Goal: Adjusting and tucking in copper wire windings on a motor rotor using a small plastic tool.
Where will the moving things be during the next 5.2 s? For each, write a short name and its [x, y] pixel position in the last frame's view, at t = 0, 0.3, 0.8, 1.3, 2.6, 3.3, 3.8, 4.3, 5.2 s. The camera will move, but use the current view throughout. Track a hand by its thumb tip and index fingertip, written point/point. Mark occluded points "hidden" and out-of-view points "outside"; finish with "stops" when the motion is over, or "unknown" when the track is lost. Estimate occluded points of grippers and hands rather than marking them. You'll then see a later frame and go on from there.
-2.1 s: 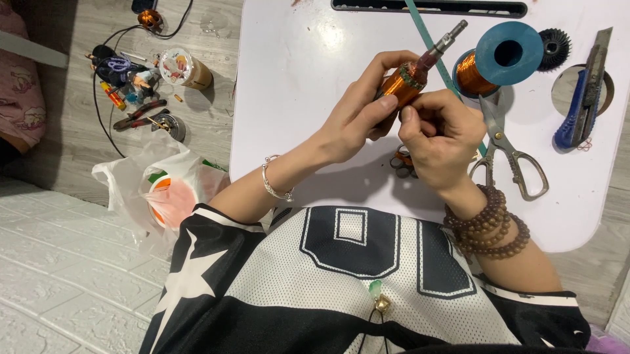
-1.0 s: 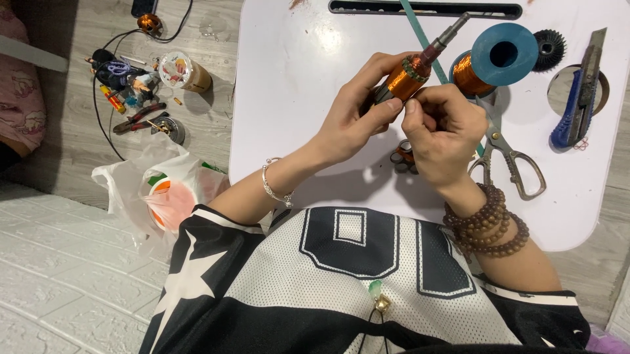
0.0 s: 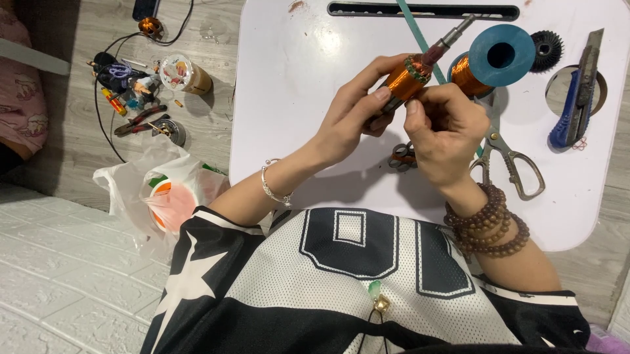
copper-wound motor rotor: [409, 79] [416, 92] [412, 88] [415, 76] [404, 83] [400, 83] [404, 80] [409, 76] [401, 81]
small flower-shaped metal bobbin with copper wire: [404, 156] [405, 148] [404, 149] [404, 151] [399, 152] [398, 152] [399, 151] [402, 146] [395, 140]
left hand: [384, 94]/[410, 61] [398, 114]/[421, 71] [394, 102]/[414, 70] [393, 90]/[413, 58] [395, 110]/[409, 76] [390, 110]/[408, 87] [392, 91]/[414, 77] [391, 97]/[413, 56] [385, 101]/[404, 61]
right hand: [412, 104]/[414, 107] [413, 98]/[418, 84] [415, 109]/[416, 89] [415, 103]/[419, 104] [405, 108]/[409, 110] [401, 108]/[403, 109] [404, 107]/[409, 109] [412, 101]/[415, 104] [407, 104]/[410, 107]

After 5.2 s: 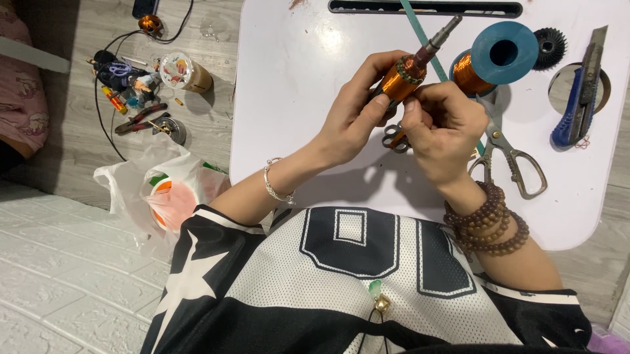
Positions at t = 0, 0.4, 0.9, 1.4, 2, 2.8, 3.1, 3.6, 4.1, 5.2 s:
left hand: [387, 99]/[406, 59] [396, 105]/[407, 59] [397, 111]/[411, 62] [401, 97]/[415, 67] [386, 87]/[411, 58] [386, 88]/[413, 63] [385, 107]/[408, 65] [393, 111]/[409, 67] [395, 110]/[407, 64] [387, 109]/[408, 65]

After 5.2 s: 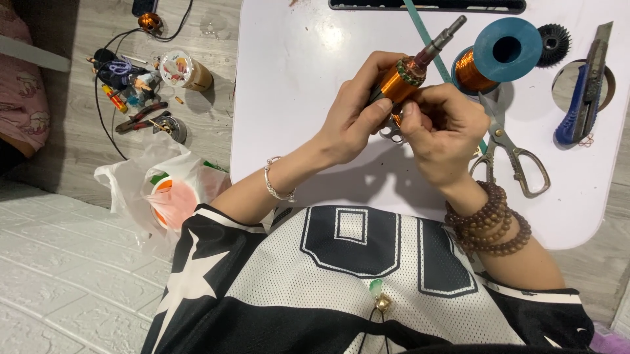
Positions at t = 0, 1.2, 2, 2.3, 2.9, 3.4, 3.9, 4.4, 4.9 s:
left hand: [388, 106]/[409, 62] [388, 111]/[413, 61] [396, 109]/[413, 61] [396, 104]/[415, 64] [395, 103]/[412, 56] [398, 106]/[415, 61] [405, 112]/[419, 71] [407, 101]/[418, 64] [401, 99]/[419, 68]
right hand: [407, 106]/[411, 107] [408, 104]/[413, 106] [408, 104]/[413, 107] [411, 104]/[415, 108] [408, 104]/[412, 107] [408, 107]/[412, 107] [409, 108]/[412, 105] [419, 102]/[416, 98] [417, 110]/[414, 93]

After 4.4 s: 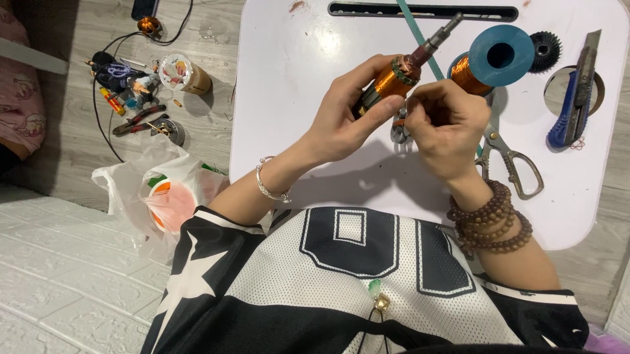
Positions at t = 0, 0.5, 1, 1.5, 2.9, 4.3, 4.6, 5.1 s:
copper-wound motor rotor: [399, 79] [401, 79] [408, 78] [404, 83] [437, 112] [482, 157] [484, 113] [494, 112]
small flower-shaped metal bobbin with copper wire: [400, 128] [382, 138] [394, 134] [395, 135] [398, 183] [384, 234] [385, 212] [388, 199]
left hand: [403, 104]/[413, 69] [396, 102]/[414, 72] [392, 106]/[419, 52] [386, 113]/[410, 62] [407, 151]/[468, 72] [430, 191]/[533, 99] [431, 165]/[515, 42] [440, 160]/[538, 38]
right hand: [414, 106]/[411, 102] [413, 113]/[409, 96] [414, 108]/[414, 103] [412, 112]/[412, 112] [452, 151]/[462, 134] [477, 192]/[505, 151] [497, 128]/[520, 108] [511, 114]/[543, 114]

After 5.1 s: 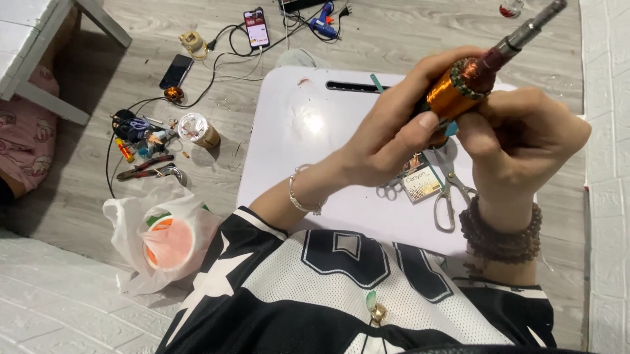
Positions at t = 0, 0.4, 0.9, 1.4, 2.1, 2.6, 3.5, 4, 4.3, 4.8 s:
copper-wound motor rotor: [459, 90] [454, 89] [450, 69] [457, 79] [464, 101] [463, 105] [460, 110] [455, 111] [452, 113] [452, 117]
small flower-shaped metal bobbin with copper wire: [390, 187] [394, 190] [391, 181] [393, 186] [396, 179] [401, 182] [398, 189] [398, 193] [401, 190] [403, 192]
left hand: [433, 121]/[473, 57] [433, 123]/[464, 55] [437, 109]/[445, 31] [438, 122]/[458, 42] [436, 123]/[484, 68] [432, 138]/[479, 75] [429, 137]/[476, 78] [428, 147]/[467, 84] [425, 152]/[465, 84] [430, 156]/[470, 87]
right hand: [465, 122]/[482, 120] [455, 127]/[466, 117] [472, 137]/[479, 131] [476, 125]/[486, 121] [462, 136]/[474, 128] [457, 148]/[469, 142] [454, 150]/[469, 140] [452, 151]/[469, 134] [446, 151]/[463, 138] [447, 157]/[461, 141]

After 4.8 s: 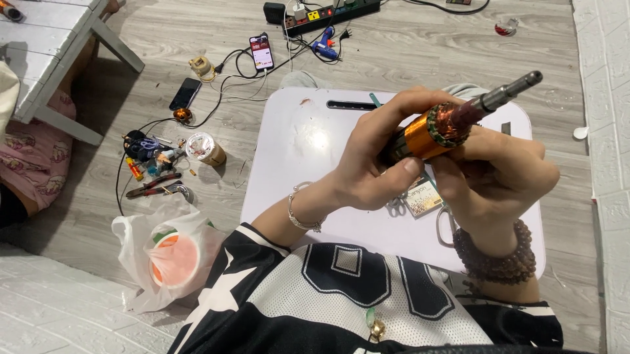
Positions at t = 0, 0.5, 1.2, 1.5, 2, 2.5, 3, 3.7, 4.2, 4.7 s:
copper-wound motor rotor: [436, 131] [446, 124] [442, 121] [434, 119] [437, 113] [438, 113] [444, 113] [439, 111] [439, 119] [448, 123]
small flower-shaped metal bobbin with copper wire: [397, 204] [401, 195] [397, 191] [390, 201] [389, 204] [395, 202] [394, 208] stops
left hand: [418, 168]/[450, 104] [432, 155]/[460, 87] [415, 146]/[449, 94] [408, 144]/[446, 92] [416, 131]/[451, 95] [419, 128]/[455, 87] [419, 126]/[452, 84] [418, 144]/[443, 80] [419, 151]/[449, 88] [425, 145]/[459, 90]
right hand: [437, 169]/[449, 154] [442, 152]/[461, 139] [438, 157]/[448, 147] [434, 164]/[443, 144] [435, 147]/[443, 136] [433, 162]/[443, 144] [433, 152]/[446, 145] [432, 149]/[454, 133] [437, 154]/[452, 142] [441, 155]/[454, 146]

